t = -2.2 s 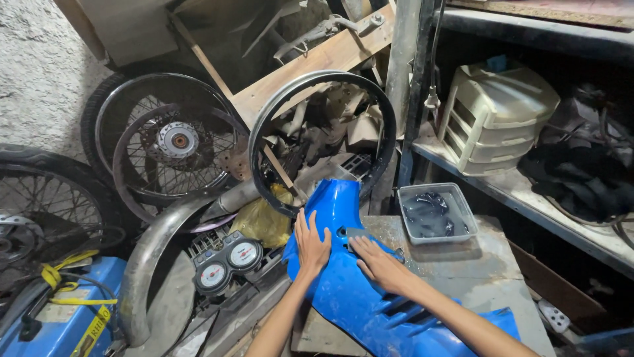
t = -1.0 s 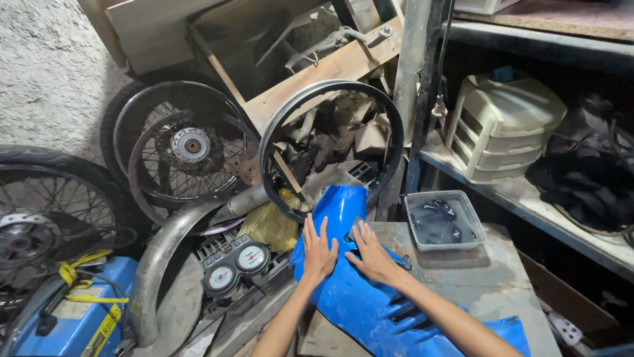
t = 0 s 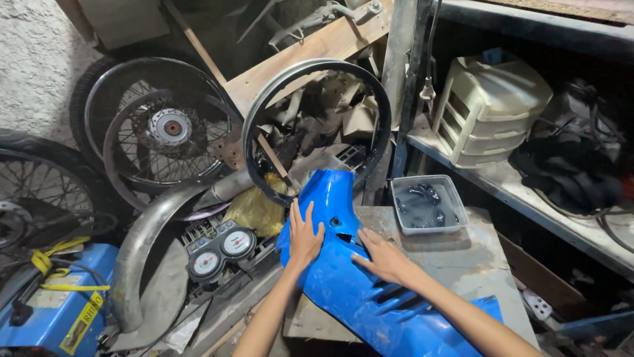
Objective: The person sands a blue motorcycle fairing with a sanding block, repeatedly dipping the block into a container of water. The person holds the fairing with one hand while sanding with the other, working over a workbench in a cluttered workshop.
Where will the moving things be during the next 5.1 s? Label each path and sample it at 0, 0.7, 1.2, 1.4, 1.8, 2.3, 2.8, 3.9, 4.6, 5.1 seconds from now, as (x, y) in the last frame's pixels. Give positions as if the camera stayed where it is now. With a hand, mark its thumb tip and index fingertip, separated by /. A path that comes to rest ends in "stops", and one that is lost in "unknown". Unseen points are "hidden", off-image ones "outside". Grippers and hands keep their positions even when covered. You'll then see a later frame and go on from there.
small gray sandpaper piece: (364, 237) (358, 230) (358, 228) (360, 230) (364, 233) (363, 231) (363, 229) (372, 240) (376, 243) (361, 232)
right hand: (354, 256)/(361, 232) (348, 248)/(352, 226) (346, 247)/(354, 224) (332, 230)/(343, 205) (353, 256)/(360, 231) (333, 231)/(345, 204) (353, 251)/(359, 226) (365, 258)/(369, 234) (368, 260)/(375, 238) (353, 251)/(357, 227)

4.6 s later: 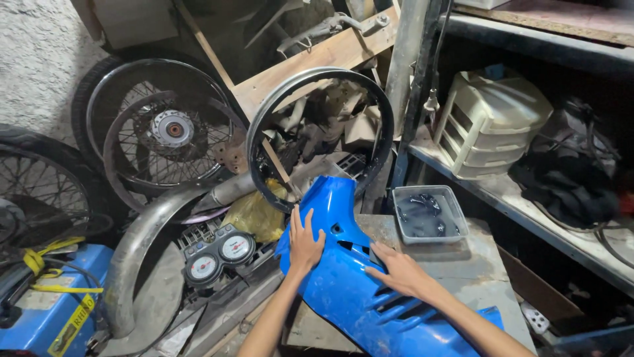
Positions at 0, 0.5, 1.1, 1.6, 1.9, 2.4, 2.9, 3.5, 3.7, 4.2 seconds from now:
small gray sandpaper piece: (376, 252) (362, 240) (359, 234) hidden hidden hidden hidden hidden hidden (380, 252)
right hand: (368, 268)/(375, 247) (354, 259)/(358, 235) (349, 253)/(356, 228) (366, 271)/(369, 243) (353, 264)/(362, 238) (352, 262)/(359, 235) (339, 251)/(348, 224) (361, 271)/(366, 242) (346, 254)/(354, 231) (374, 268)/(375, 246)

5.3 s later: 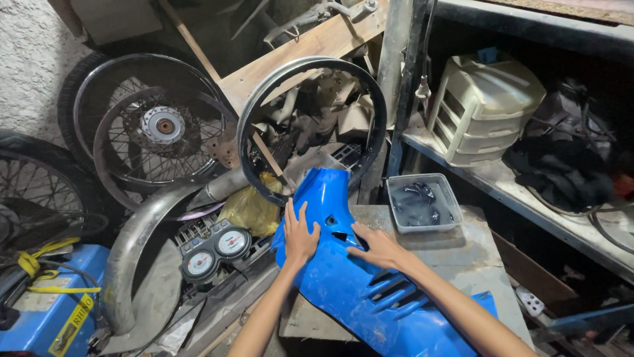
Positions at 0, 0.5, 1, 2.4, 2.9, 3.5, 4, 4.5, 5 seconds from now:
small gray sandpaper piece: (358, 231) hidden hidden hidden (331, 230) (339, 235) (323, 217) (308, 200) (310, 214)
left hand: (314, 224)/(306, 204) (313, 225)/(305, 204) (313, 223)/(305, 202) (313, 224)/(305, 202) (309, 222)/(306, 203) (339, 251)/(342, 229) (301, 211)/(301, 200) (330, 219)/(314, 194) (333, 239)/(318, 210)
right hand: (348, 249)/(355, 226) (346, 252)/(352, 225) (334, 243)/(345, 218) (329, 220)/(330, 198) (341, 226)/(337, 212) (350, 229)/(348, 221) (349, 232)/(349, 223) (342, 233)/(348, 223) (343, 232)/(347, 223)

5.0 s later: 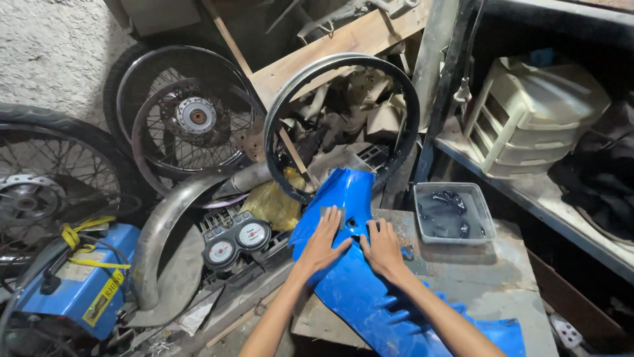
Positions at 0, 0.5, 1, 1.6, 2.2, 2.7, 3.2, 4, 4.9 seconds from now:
small gray sandpaper piece: (331, 215) (342, 201) (343, 201) (341, 218) (344, 201) (341, 208) (343, 209) (329, 212) (331, 221)
left hand: (352, 242)/(339, 211) (360, 226)/(348, 196) (358, 227)/(351, 197) (354, 241)/(349, 213) (364, 224)/(351, 196) (359, 227)/(349, 201) (356, 234)/(350, 204) (341, 232)/(334, 206) (342, 241)/(339, 215)

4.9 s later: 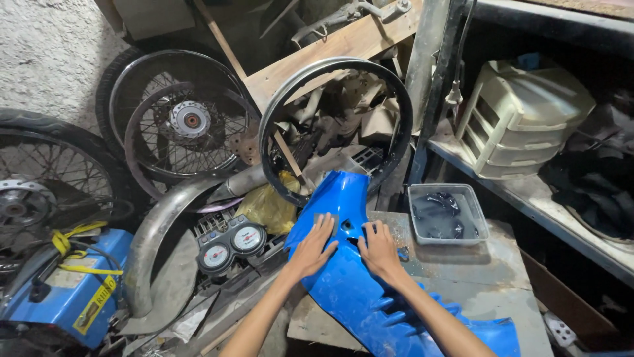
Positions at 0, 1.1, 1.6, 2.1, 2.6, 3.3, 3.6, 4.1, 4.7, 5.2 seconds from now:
small gray sandpaper piece: (326, 223) (327, 227) (336, 196) (329, 224) (335, 196) (334, 207) (336, 197) (331, 222) (332, 215) (337, 204)
left hand: (337, 243)/(334, 217) (341, 245)/(335, 220) (354, 215)/(341, 189) (345, 247)/(336, 219) (351, 214)/(340, 189) (350, 225)/(340, 200) (354, 215)/(341, 191) (354, 241)/(338, 215) (351, 235)/(338, 209) (356, 223)/(344, 198)

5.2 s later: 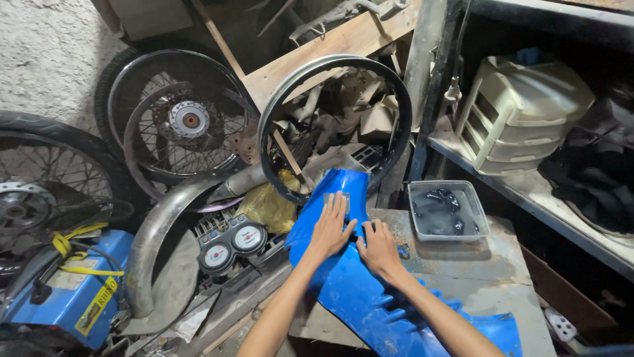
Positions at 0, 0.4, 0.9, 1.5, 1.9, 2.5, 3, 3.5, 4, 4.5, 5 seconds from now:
small gray sandpaper piece: (337, 202) (339, 202) (339, 208) (340, 213) (338, 206) (335, 217) (339, 193) (331, 218) (334, 201) (329, 225) (339, 198)
left hand: (356, 221)/(343, 197) (354, 223)/(344, 198) (356, 226)/(346, 202) (355, 234)/(346, 208) (351, 224)/(345, 199) (346, 233)/(342, 210) (354, 210)/(344, 187) (344, 238)/(338, 212) (345, 217)/(338, 196) (337, 241)/(336, 219) (351, 215)/(345, 191)

